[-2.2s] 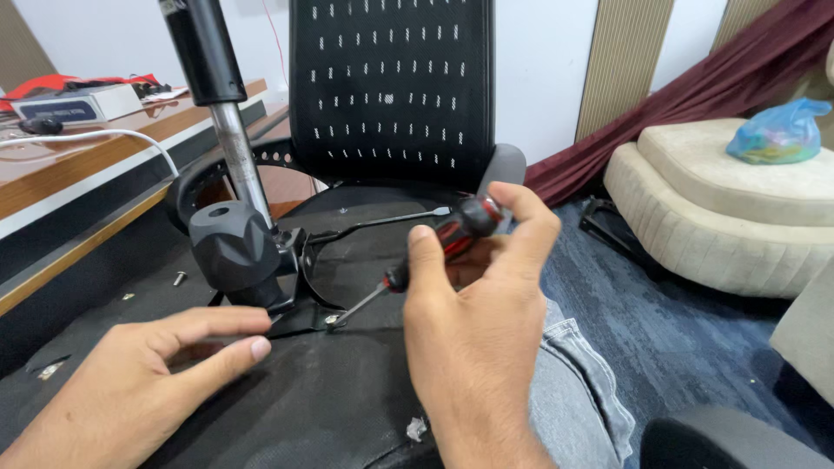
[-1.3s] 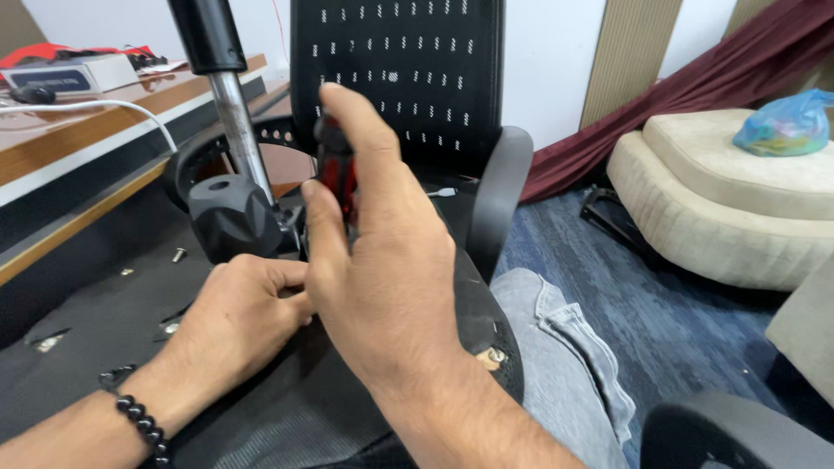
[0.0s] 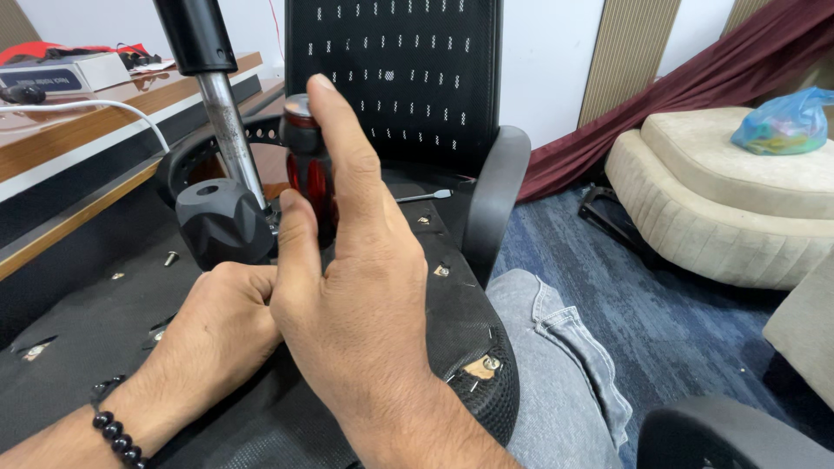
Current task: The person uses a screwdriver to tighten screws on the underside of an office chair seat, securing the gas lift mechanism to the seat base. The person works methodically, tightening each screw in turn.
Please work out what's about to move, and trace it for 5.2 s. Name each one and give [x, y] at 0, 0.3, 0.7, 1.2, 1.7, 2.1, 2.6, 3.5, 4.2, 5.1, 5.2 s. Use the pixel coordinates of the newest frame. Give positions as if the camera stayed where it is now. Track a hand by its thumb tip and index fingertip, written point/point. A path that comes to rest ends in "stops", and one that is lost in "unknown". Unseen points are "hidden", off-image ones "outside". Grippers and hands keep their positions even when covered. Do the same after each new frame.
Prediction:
red and black screwdriver: [311, 176] [293, 167] [307, 125] [308, 115] [278, 97] [227, 149] [212, 109] [291, 141] [231, 159] [318, 136] [280, 93]
left hand: [307, 302]/[296, 338] [303, 307]/[275, 324] [316, 298]/[311, 317] [332, 302]/[316, 306] [329, 296]/[321, 298] [293, 278]/[283, 291] [298, 298]/[292, 286] [299, 278]/[298, 286] [307, 295]/[300, 303] [318, 286]/[297, 305] [315, 287]/[293, 313]
right hand: [296, 204]/[332, 91] [270, 177]/[332, 83] [306, 142]/[330, 123] [328, 74]/[300, 118] [308, 48]/[258, 135] [153, 98]/[208, 139] [244, 81]/[224, 113] [237, 102]/[305, 111] [165, 118]/[215, 173] [296, 79]/[281, 129] [313, 80]/[263, 137]

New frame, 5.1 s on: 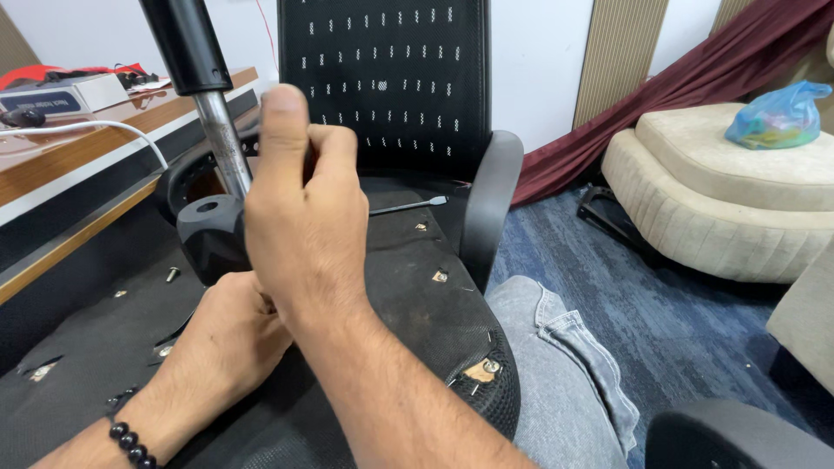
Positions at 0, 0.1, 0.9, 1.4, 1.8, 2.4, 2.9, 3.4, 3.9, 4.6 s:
red and black screwdriver: [310, 159] [272, 119] [281, 170] [285, 173] [290, 167] [292, 154] [239, 173] [236, 169] [244, 158] [224, 158]
left hand: [318, 304]/[298, 323] [315, 304]/[294, 331] [317, 308]/[300, 325] [320, 309]/[306, 334] [305, 304]/[296, 312] [306, 305]/[288, 336] [319, 305]/[315, 292] [313, 312]/[300, 329] [300, 307]/[293, 304] [304, 306]/[290, 321]
right hand: [284, 108]/[274, 153] [301, 107]/[258, 162] [230, 120]/[268, 159] [230, 122]/[253, 172] [249, 117]/[265, 176] [248, 102]/[269, 161] [178, 139]/[226, 185] [186, 116]/[195, 171] [176, 111]/[207, 149] [153, 113]/[210, 170]

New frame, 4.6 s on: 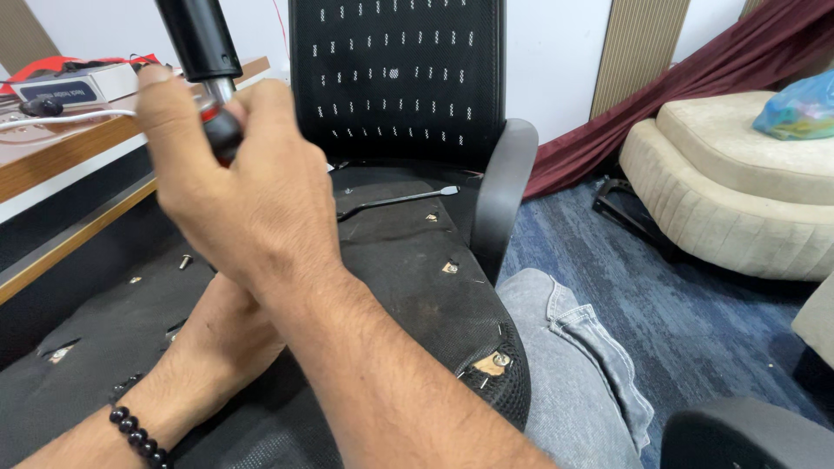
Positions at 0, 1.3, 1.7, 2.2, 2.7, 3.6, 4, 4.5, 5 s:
red and black screwdriver: [223, 134] [276, 117] [268, 113] [267, 113] [185, 116] [284, 116] [280, 116] [199, 109] [283, 120]
left hand: [309, 292]/[295, 307] [320, 299]/[306, 326] [328, 294]/[331, 311] [317, 291]/[303, 322] [316, 293]/[297, 325] [313, 301]/[304, 328] [324, 293]/[308, 321] [304, 300]/[299, 313] [316, 297]/[297, 333]
right hand: [147, 83]/[209, 148] [226, 62]/[235, 143] [226, 43]/[233, 134] [220, 47]/[240, 137] [191, 48]/[181, 166] [212, 45]/[260, 118] [224, 59]/[225, 148] [217, 51]/[197, 127] [224, 62]/[241, 120]

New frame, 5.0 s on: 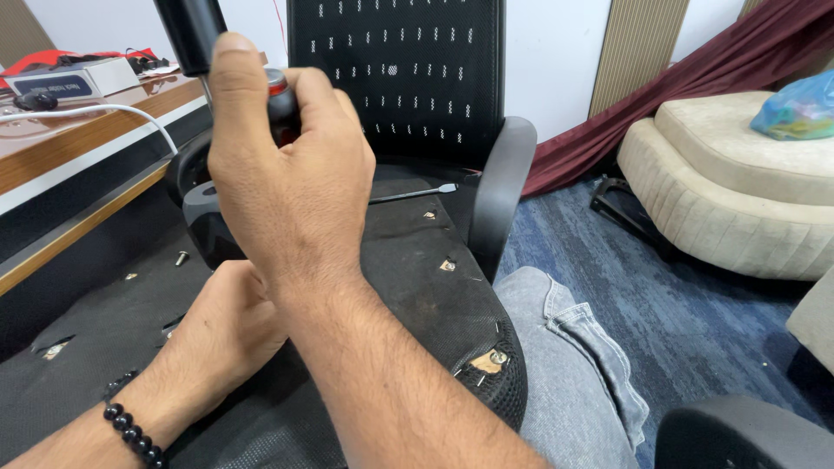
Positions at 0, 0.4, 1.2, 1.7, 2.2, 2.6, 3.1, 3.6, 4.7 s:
red and black screwdriver: [283, 117] [257, 109] [275, 117] [287, 123] [268, 107] [243, 130] [304, 105] [208, 111] [238, 125]
left hand: [314, 294]/[295, 330] [303, 289]/[304, 276] [306, 294]/[291, 311] [291, 305]/[277, 324] [299, 294]/[297, 291] [301, 293]/[298, 298] [317, 291]/[293, 332] [298, 290]/[296, 295] [299, 276]/[297, 286]
right hand: [226, 59]/[241, 117] [211, 69]/[247, 100] [246, 49]/[235, 114] [243, 37]/[243, 94] [225, 60]/[238, 110] [161, 59]/[237, 109] [267, 39]/[279, 95] [236, 54]/[197, 134] [174, 116]/[248, 117]

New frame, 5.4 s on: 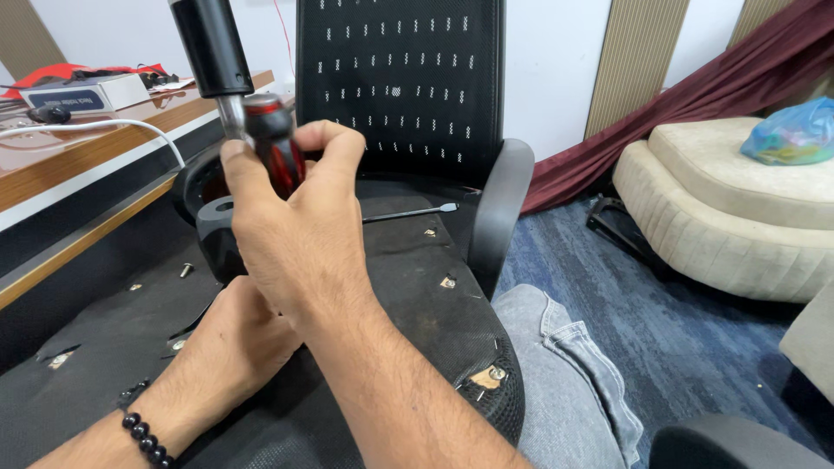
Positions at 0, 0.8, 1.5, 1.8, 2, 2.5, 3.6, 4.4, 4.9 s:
red and black screwdriver: [281, 162] [270, 153] [236, 175] [294, 157] [318, 163] [329, 156] [310, 173] [303, 134] [326, 159]
left hand: [319, 309]/[296, 331] [313, 303]/[301, 319] [296, 305]/[296, 310] [327, 323]/[310, 321] [338, 318]/[313, 316] [326, 323]/[321, 310] [334, 312]/[315, 339] [330, 310]/[316, 333] [339, 297]/[330, 311]
right hand: [228, 145]/[287, 143] [231, 146]/[264, 139] [176, 178]/[209, 160] [245, 159]/[290, 148] [267, 147]/[296, 156] [290, 155]/[333, 154] [275, 168]/[306, 148] [298, 145]/[298, 119] [273, 135]/[306, 161]

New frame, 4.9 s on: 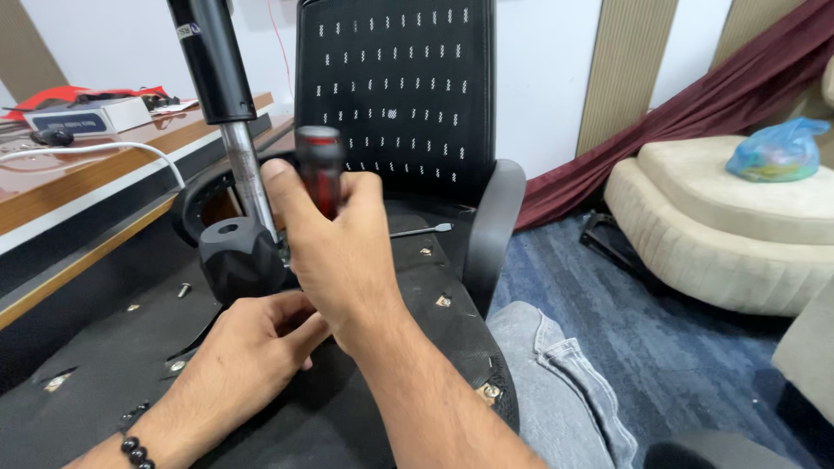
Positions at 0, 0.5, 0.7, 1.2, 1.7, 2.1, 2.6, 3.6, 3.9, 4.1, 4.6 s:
red and black screwdriver: [323, 185] [327, 166] [320, 158] [349, 193] [336, 160] [321, 197] [344, 198] [336, 209] [334, 204] [291, 204] [297, 215]
left hand: [334, 318]/[325, 332] [344, 315]/[333, 339] [342, 318]/[336, 330] [345, 335]/[327, 330] [331, 335]/[326, 331] [330, 336]/[322, 329] [330, 336]/[321, 341] [321, 334]/[316, 353] [329, 329]/[311, 365] [331, 326]/[323, 353] [324, 319]/[307, 348]
right hand: [272, 163]/[303, 186] [358, 153]/[313, 182] [337, 146]/[298, 192] [305, 168]/[304, 200] [336, 174]/[307, 200] [284, 201]/[329, 209] [302, 196]/[343, 181] [275, 209]/[313, 226] [312, 230]/[326, 218] [274, 238]/[305, 221] [281, 253]/[291, 223]

